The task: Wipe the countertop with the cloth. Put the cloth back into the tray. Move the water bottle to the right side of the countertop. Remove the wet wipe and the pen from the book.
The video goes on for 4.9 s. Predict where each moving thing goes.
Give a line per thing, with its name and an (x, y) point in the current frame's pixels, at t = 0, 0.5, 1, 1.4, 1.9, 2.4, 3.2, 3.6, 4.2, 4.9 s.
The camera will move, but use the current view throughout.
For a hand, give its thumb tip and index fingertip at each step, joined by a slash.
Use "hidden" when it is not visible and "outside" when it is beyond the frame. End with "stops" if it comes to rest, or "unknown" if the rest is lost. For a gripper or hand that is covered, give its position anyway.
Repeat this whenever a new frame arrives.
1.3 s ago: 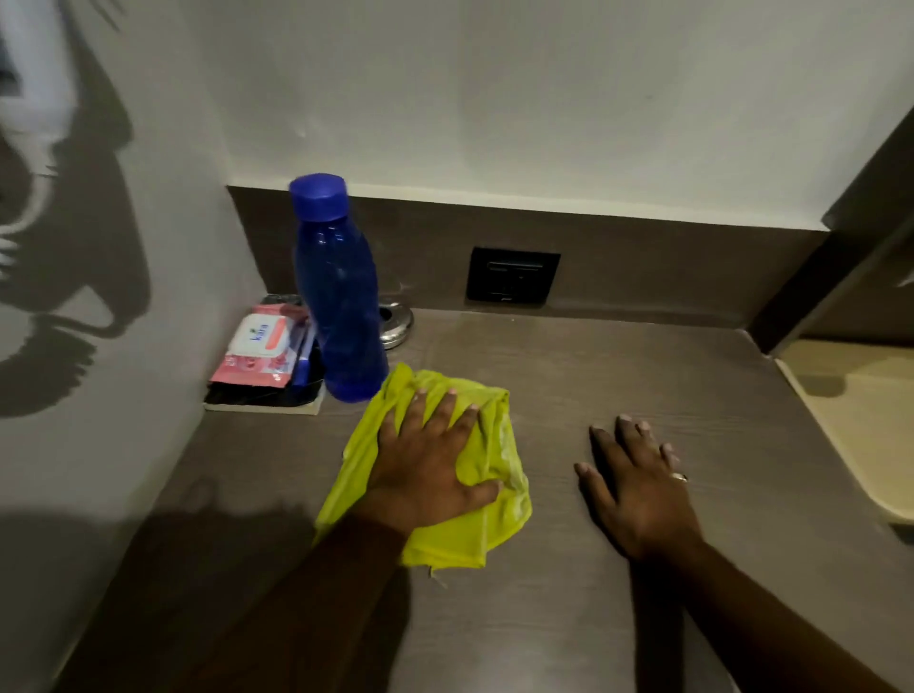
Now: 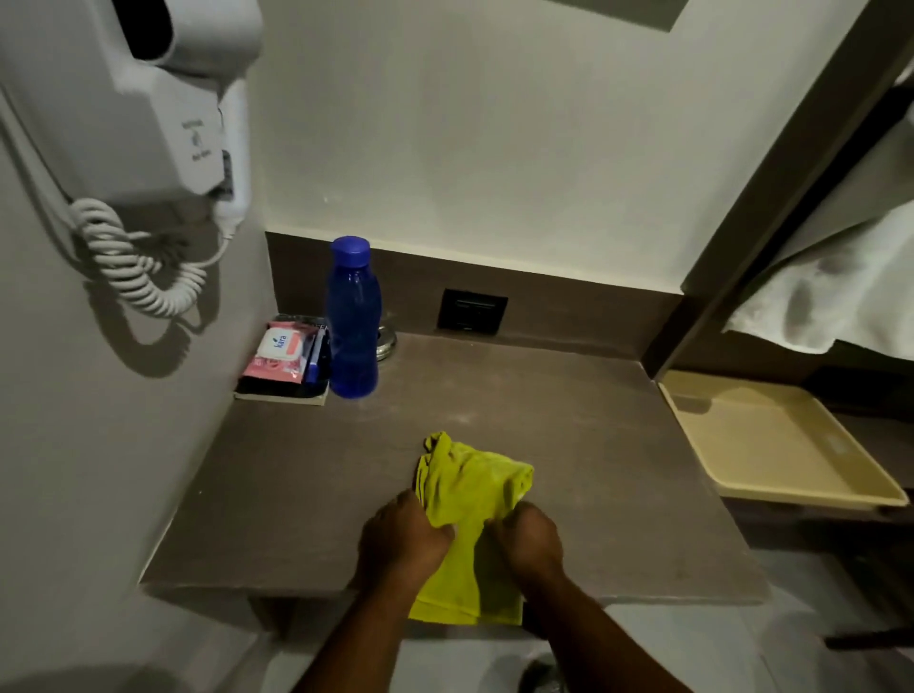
yellow-green cloth: (468, 526) (679, 523) (738, 438) (723, 443) stops
blue water bottle: (353, 320) (353, 320) (353, 320) (353, 320) (353, 320) (352, 322) (530, 315) (639, 352) (635, 375) (635, 375)
left hand: (455, 522)/(418, 507) (645, 480)/(641, 460) (744, 437)/(744, 427) (753, 468)/(717, 466) (612, 392)/(573, 371) (359, 361)/(310, 346) (548, 352)/(516, 325) (665, 390)/(626, 353) (589, 385)/(568, 356) (289, 348)/(271, 342)
right hand: (484, 517)/(505, 528) (738, 485)/(723, 475) (778, 426)/(774, 423) (776, 447)/(770, 444) (680, 368)/(671, 355) (329, 272)/(364, 233) (534, 251)/(553, 225) (659, 297)/(677, 278) (663, 271)/(695, 252) (316, 346)/(323, 356)

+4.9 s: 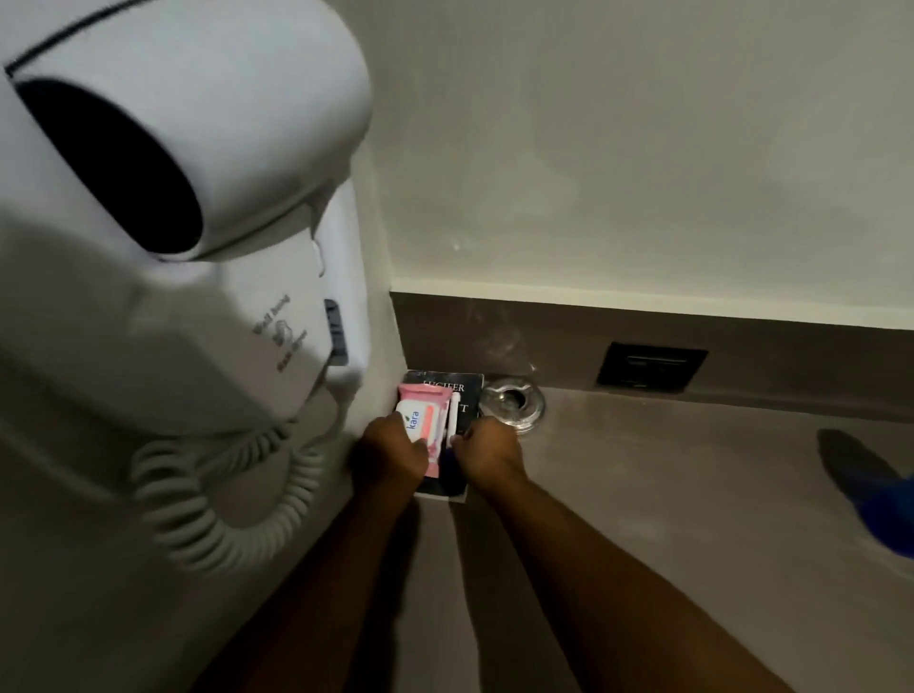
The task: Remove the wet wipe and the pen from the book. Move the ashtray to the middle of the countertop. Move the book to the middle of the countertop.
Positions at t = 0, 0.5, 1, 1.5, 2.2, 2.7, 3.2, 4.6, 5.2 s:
pink wet wipes pack: (420, 424) (427, 415) (700, 467) (720, 474) stops
marker pen with blue cap: (453, 420) (488, 436) (862, 614) outside (898, 673) stops
round metal ashtray: (511, 404) (511, 404) (511, 404) (511, 404) (510, 404) (522, 419) (534, 461) (561, 483) (561, 483)
black paperback book: (441, 437) (441, 437) (441, 437) (441, 437) (441, 437) (441, 437) (441, 437) (636, 613) (648, 655)
left hand: (424, 439)/(404, 428) (450, 442)/(409, 419) (696, 498)/(693, 424) (721, 507)/(714, 431) (453, 401)/(446, 391) (497, 418)/(502, 411) (504, 457)/(498, 446) (577, 659)/(586, 643) outside/(590, 683)
right hand: (455, 438)/(462, 444) (480, 459)/(490, 463) (885, 660)/(885, 669) outside (527, 393)/(532, 412) (537, 406)/(547, 423) (559, 448)/(575, 459) (717, 682)/outside outside

